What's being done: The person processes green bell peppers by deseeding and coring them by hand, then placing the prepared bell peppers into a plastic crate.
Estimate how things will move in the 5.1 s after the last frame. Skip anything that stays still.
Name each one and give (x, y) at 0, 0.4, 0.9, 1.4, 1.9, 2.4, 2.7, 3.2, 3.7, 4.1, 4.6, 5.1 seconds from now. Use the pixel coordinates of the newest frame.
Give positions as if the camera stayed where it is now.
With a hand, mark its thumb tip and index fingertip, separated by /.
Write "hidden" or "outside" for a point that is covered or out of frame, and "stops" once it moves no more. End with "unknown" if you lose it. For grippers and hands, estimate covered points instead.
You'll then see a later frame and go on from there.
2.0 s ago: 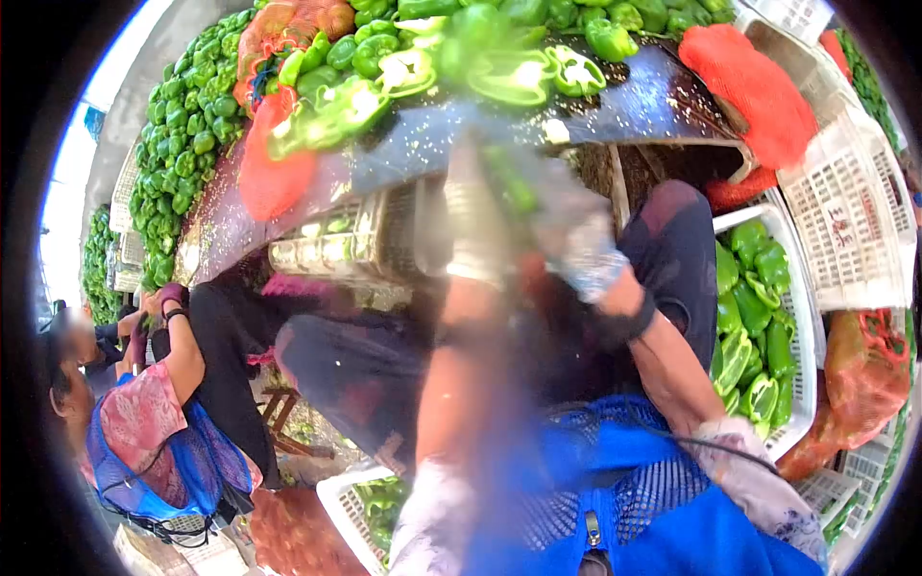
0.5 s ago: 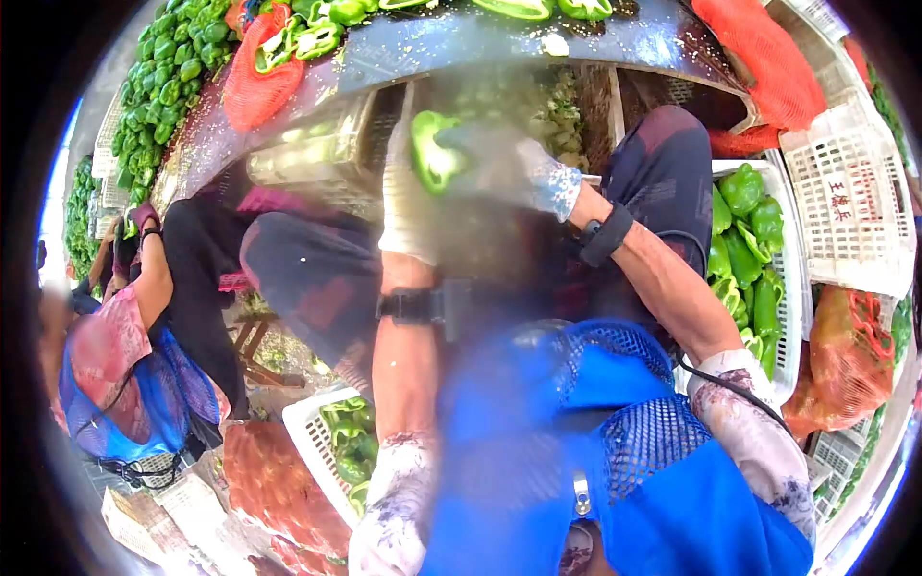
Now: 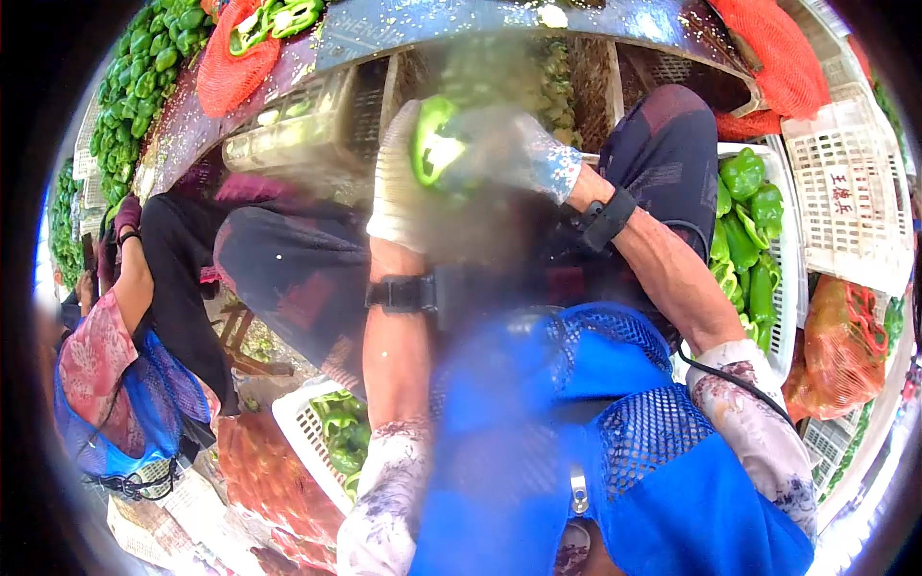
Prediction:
green bell pepper half: (436, 141) (433, 145) (456, 129) (444, 129) (422, 119) (573, 11) (812, 149) hidden hidden hidden hidden hidden
large green bell pepper half: outside outside outside outside outside outside outside outside (438, 66) (451, 105) (451, 111) (470, 90)
left hand: (430, 120)/(442, 109) (401, 113)/(438, 104) (415, 102)/(442, 90) (428, 105)/(436, 93) (381, 108)/(410, 86) outside outside (488, 5)/outside (393, 40)/(442, 28) (410, 76)/(454, 70) (411, 84)/(450, 69) (466, 85)/(463, 51)
right hand: (451, 185)/(449, 148) (438, 151)/(428, 123) (433, 132)/(444, 145) (457, 142)/(475, 136) (454, 97)/(463, 60) (542, 62)/(563, 2) (795, 166)/(815, 148) outside (467, 97)/(443, 63) (452, 93)/(454, 90) (472, 105)/(466, 79) (471, 133)/(461, 136)

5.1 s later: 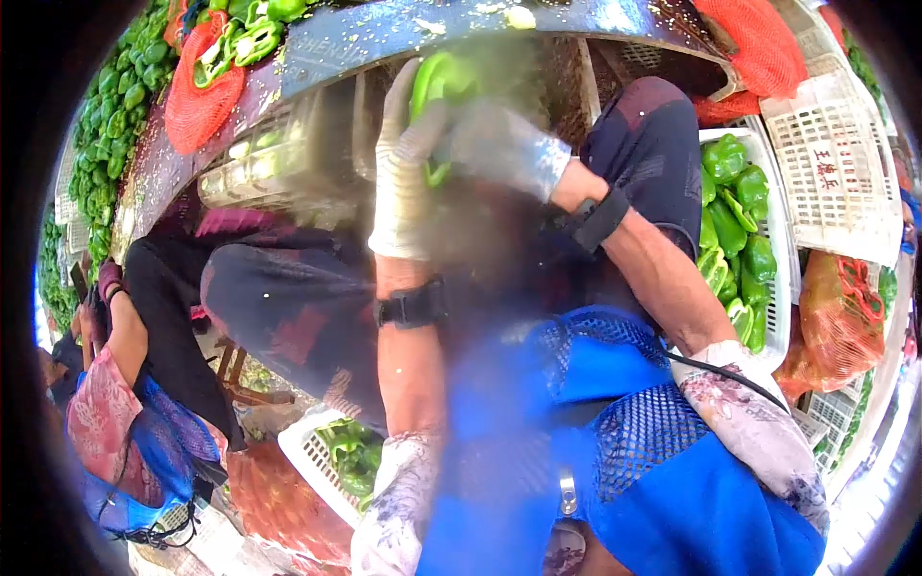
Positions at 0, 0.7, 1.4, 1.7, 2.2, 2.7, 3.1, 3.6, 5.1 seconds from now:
large green bell pepper half: (441, 104) (431, 127) (367, 76) (756, 49) (760, 182) hidden hidden hidden hidden
lobed green bell pepper half: outside outside outside outside outside outside outside (435, 62) (402, 139)
left hand: (436, 106)/(430, 67) (370, 118)/(424, 94) (339, 73)/(365, 48) (414, 15)/(449, 17) (479, 62)/(498, 71) (516, 23)/(531, 41) outside (417, 26)/(449, 25) (416, 150)/(379, 120)
right hand: (446, 151)/(437, 155) (477, 75)/(475, 61) (407, 117)/(389, 42) (736, 100)/(768, 70) (756, 202)/(769, 186) (663, 14)/outside outside (456, 85)/(438, 65) (504, 63)/(462, 37)

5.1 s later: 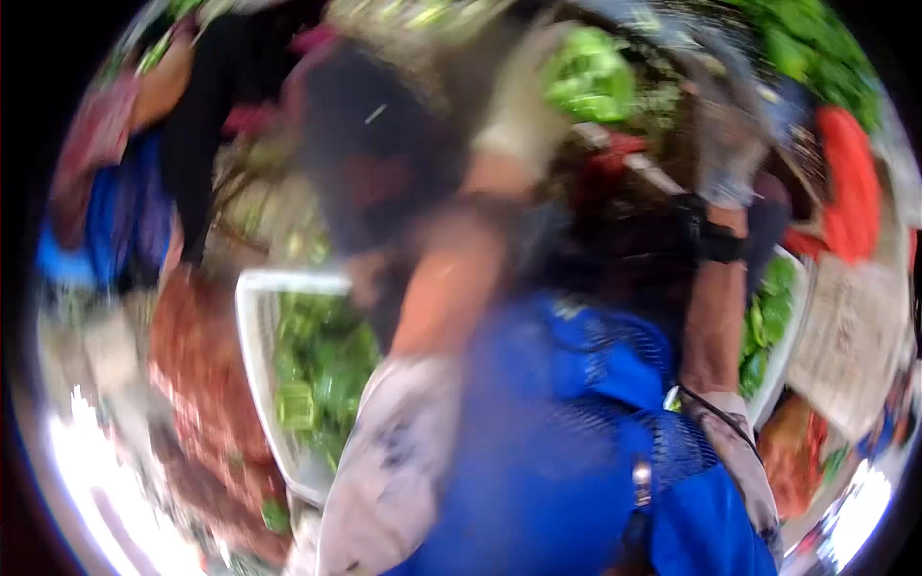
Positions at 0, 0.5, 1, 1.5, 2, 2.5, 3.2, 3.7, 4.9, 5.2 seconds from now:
lobed green bell pepper half: (589, 76) (630, 74) (616, 87) (633, 69) (771, 105) hidden hidden hidden hidden hidden
tapered green bell pepper half: outside outside outside outside outside outside outside (635, 40) (579, 46) (585, 47)
left hand: (612, 91)/(603, 47) (635, 30)/(641, 29) (628, 41)/(638, 45) (632, 32)/(643, 29) (765, 14)/outside outside outside (660, 15)/(660, 14) outside/(611, 6) outside/(633, 14)
right hand: (727, 90)/(699, 49) (663, 90)/(653, 56) (642, 84)/(645, 65) (681, 102)/(695, 66) (812, 160)/(839, 133) (804, 108)/(822, 92) (653, 14)/outside (711, 54)/(691, 28) outside (832, 180)/(838, 158)

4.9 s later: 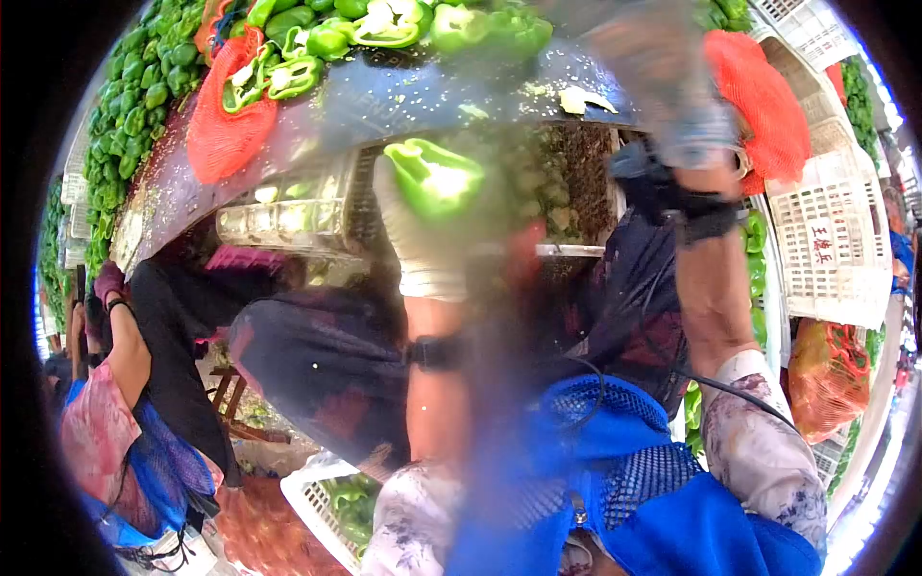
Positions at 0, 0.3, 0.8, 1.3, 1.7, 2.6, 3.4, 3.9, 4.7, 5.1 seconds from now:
tapered green bell pepper half: (434, 177) (438, 185) (392, 209) (447, 214) (482, 204) (474, 207) (411, 158) (752, 239) hidden hidden
left hand: (378, 157)/(433, 133) (392, 165)/(452, 141) (340, 203)/(417, 157) (402, 197)/(455, 166) (495, 199)/(511, 171) (462, 197)/(492, 187) (449, 163)/(411, 126) (708, 255)/(720, 197) (320, 91)/(320, 22) (316, 91)/(313, 29)
right hand: (494, 63)/(500, 32) (732, 192)/(731, 150) (779, 240)/(784, 198) (524, 262)/(493, 213) (503, 262)/(491, 240) (499, 243)/(484, 226) (576, 185)/(570, 164) (772, 279)/(775, 225) (805, 339)/(815, 312) (807, 285)/(816, 265)

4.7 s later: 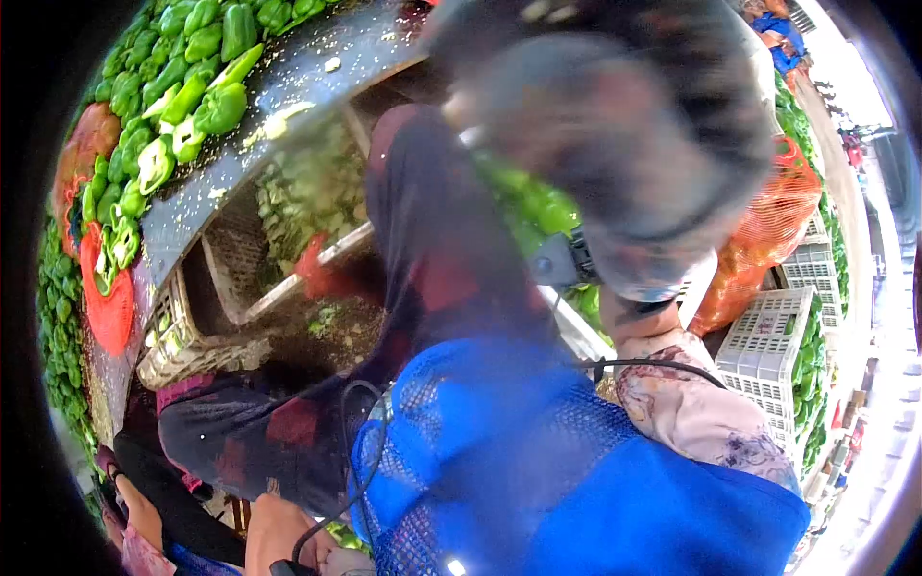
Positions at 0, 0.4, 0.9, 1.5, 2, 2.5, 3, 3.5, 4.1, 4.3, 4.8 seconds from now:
round green bell pepper: (222, 108) (222, 108) (222, 108) (222, 108) (222, 108) (216, 141) (200, 170) (212, 167) (202, 143) (200, 145) (211, 138)
wooden-handled knife: hidden hidden hidden hidden hidden hidden outside outside (184, 132) (147, 116) (212, 144)
left hand: (115, 265)/(92, 229) (116, 265)/(94, 232) (108, 309)/(81, 287) (94, 360)/(76, 349) (77, 347)/(68, 345) (190, 143)/(180, 134) (199, 167)/(167, 152) (221, 160)/(176, 157) (200, 160)/(173, 158) (195, 166)/(171, 157) (213, 158)/(178, 147)
right hand: (506, 147)/(499, 106) (544, 90)/(549, 63) (456, 68)/(466, 50) (378, 46)/(385, 15) (219, 124)/(235, 98) (199, 153)/(195, 103) (284, 83)/(271, 64) (424, 14)/(429, 9) (225, 142)/(214, 103) (219, 153)/(192, 127) (239, 162)/(244, 150)

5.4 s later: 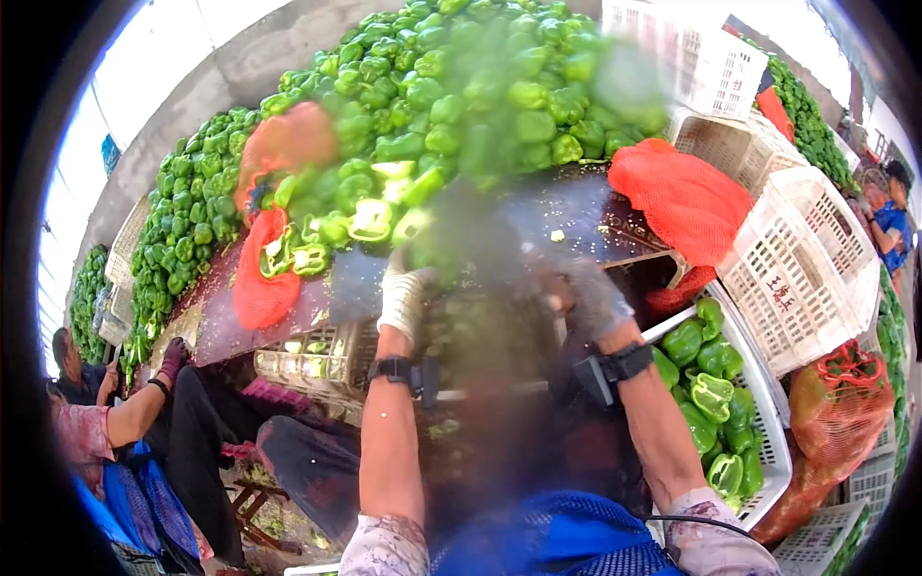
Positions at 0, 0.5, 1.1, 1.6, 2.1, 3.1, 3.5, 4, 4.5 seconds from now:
round green bell pepper: (444, 245) (459, 262) (444, 294) (421, 327) (434, 333) (439, 357) (442, 361) (435, 353) (449, 327)
small green bell pepper half: hidden hidden (481, 248) (468, 224) (497, 203) stops
wooden-handled knife: (526, 252) (565, 231) stops
left hand: (438, 270)/(414, 238) (466, 293)/(446, 248) (419, 333)/(422, 288) (389, 314)/(419, 298) (398, 316)/(413, 304) (408, 324)/(428, 318) (411, 329)/(429, 322) (402, 334)/(418, 321) (410, 330)/(422, 313)
right hand: (536, 267)/(531, 252) (484, 271)/(497, 232) (457, 225)/(458, 211) (415, 244)/(425, 215) (441, 344)/(439, 316) (436, 369)/(434, 345) (434, 367)/(429, 340) (448, 311)/(456, 299) (439, 336)/(439, 334)

